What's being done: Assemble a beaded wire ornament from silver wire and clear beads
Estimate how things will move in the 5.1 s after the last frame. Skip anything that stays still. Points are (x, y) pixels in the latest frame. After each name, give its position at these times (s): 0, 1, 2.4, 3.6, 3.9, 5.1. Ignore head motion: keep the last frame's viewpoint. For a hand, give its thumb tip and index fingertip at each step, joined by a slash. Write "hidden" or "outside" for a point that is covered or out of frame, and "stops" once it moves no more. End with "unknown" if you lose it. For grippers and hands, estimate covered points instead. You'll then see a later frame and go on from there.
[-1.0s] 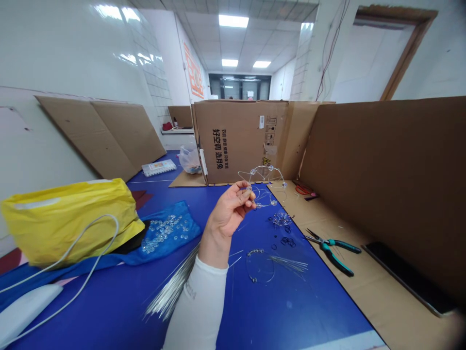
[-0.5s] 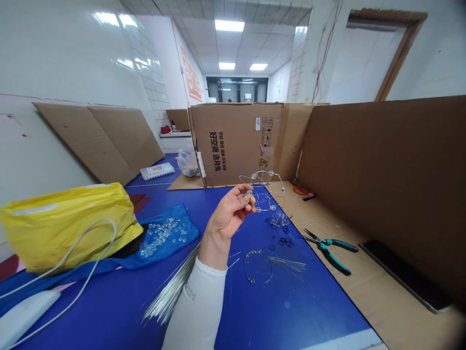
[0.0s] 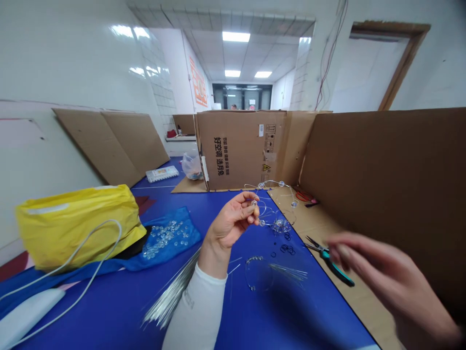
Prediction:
looped wire ornament with clear beads: (272, 202) (274, 201) (263, 230) (254, 220) (254, 223) (258, 227)
left hand: (257, 206)/(255, 199) (262, 203)/(260, 194) (263, 208)/(266, 211) (253, 201)/(250, 204) (255, 203)/(252, 205) (260, 208)/(259, 210)

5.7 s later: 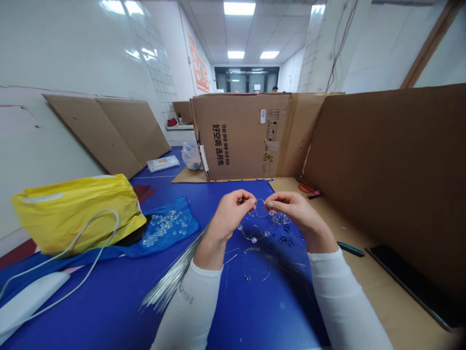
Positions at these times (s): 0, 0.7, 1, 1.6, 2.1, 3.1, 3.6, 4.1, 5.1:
looped wire ornament with clear beads: (254, 222) (254, 221) (254, 220) (252, 210) (242, 195) (245, 195) (245, 196) (251, 200) (254, 203)
left hand: (258, 200)/(257, 202) (257, 200)/(256, 202) (257, 200)/(256, 202) (248, 192)/(246, 194) (231, 187)/(231, 189) (230, 186)/(228, 188) (234, 183)/(230, 187) (240, 184)/(236, 188) (245, 186)/(240, 189)
right hand: (265, 204)/(265, 207) (266, 204)/(266, 208) (266, 204)/(266, 208) (268, 201)/(267, 205) (270, 197)/(268, 203) (264, 204)/(262, 209) (259, 247)/(254, 251) (252, 309)/(250, 307) (257, 320)/(254, 314)

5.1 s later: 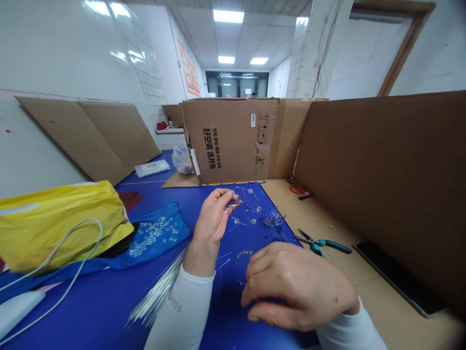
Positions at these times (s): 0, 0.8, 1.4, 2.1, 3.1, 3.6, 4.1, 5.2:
looped wire ornament with clear beads: (245, 207) (252, 223) (252, 226) (254, 223) (255, 218) (255, 216) (252, 220) (238, 218)
curved wire strung with beads: (244, 265) (244, 265) (244, 265) (244, 265) (244, 265) (244, 265) (244, 265) (249, 234)
left hand: (236, 190)/(231, 194) (253, 205)/(250, 205) (256, 208)/(253, 209) (256, 206)/(256, 207) (246, 197)/(252, 194) (248, 200)/(253, 198) (253, 204)/(254, 202) (232, 198)/(231, 203)
right hand: (247, 325)/(244, 319) (272, 200)/(268, 198) (258, 208)/(255, 211) (260, 205)/(257, 207) (261, 199)/(259, 202) (262, 198)/(261, 202) (258, 202)/(257, 204) (248, 227)/(249, 226)

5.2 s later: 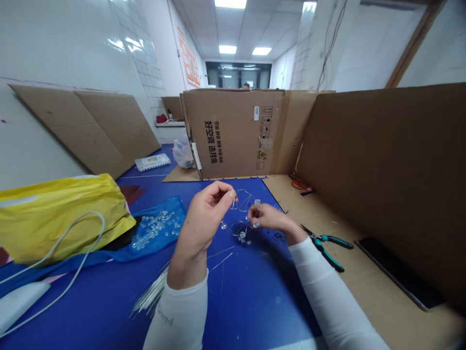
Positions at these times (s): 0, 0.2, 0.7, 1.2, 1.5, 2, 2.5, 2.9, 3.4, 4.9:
looped wire ornament with clear beads: (241, 214) (242, 213) (246, 215) (245, 215) (245, 215) (244, 215) (243, 215) (240, 214) (240, 214) (249, 223)
curved wire strung with beads: (251, 229) (258, 187) (269, 185) (266, 187) (268, 198) (263, 208) (261, 210) (254, 210) (251, 214) (261, 219)
left hand: (234, 193)/(234, 198) (238, 194)/(237, 198) (242, 195)/(241, 200) (242, 195)/(241, 200) (242, 195)/(241, 200) (241, 195)/(240, 200) (241, 195)/(239, 200) (236, 194)/(235, 199) (237, 194)/(236, 198) (252, 201)/(253, 204)
right hand: (249, 222)/(251, 222) (271, 185)/(272, 192) (281, 180)/(283, 183) (278, 182)/(280, 185) (270, 186)/(274, 189) (263, 194)/(267, 196) (262, 194)/(266, 196) (257, 199)/(262, 201) (252, 205)/(255, 206) (258, 202)/(257, 203)

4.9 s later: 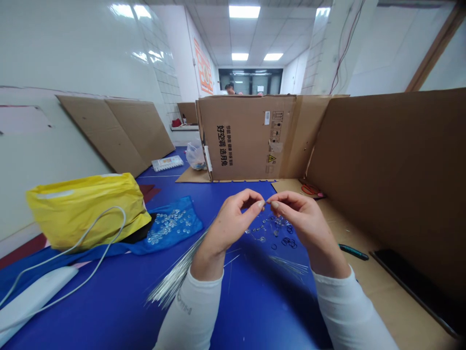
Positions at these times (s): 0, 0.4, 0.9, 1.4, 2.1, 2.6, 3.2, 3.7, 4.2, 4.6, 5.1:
looped wire ornament with clear beads: (261, 223) (263, 222) (261, 223) (258, 224) (256, 222) (259, 221) (260, 219) (252, 232) (257, 259) (260, 260) (260, 263)
curved wire strung with beads: (272, 220) (273, 220) (273, 217) (264, 221) (262, 222) (262, 221) (264, 219) (260, 227) (261, 255) (265, 255) (265, 258)
left hand: (264, 202)/(265, 205) (267, 203)/(264, 203) (265, 200)/(266, 210) (265, 202)/(265, 209) (258, 201)/(259, 201) (256, 203)/(259, 204) (256, 206)/(259, 205) (255, 217)/(256, 215) (265, 238)/(261, 242) (266, 240)/(263, 243) (261, 246)/(260, 244)
right hand: (270, 203)/(268, 205) (272, 202)/(270, 203) (271, 203)/(270, 206) (261, 210)/(268, 213) (258, 208)/(262, 213) (259, 206)/(261, 211) (260, 205)/(259, 210) (264, 212)/(260, 214) (263, 235)/(262, 236) (263, 236)/(264, 239) (261, 239)/(261, 241)

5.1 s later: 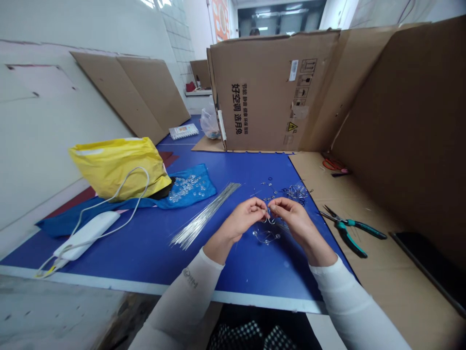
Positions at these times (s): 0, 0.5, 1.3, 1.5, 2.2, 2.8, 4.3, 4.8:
right hand: (269, 206)/(269, 208) (274, 203)/(271, 208) (270, 211)/(272, 214) (270, 210)/(272, 214) (275, 208)/(274, 212) (278, 207)/(273, 205) (271, 215)/(268, 218) (270, 217)/(267, 220)

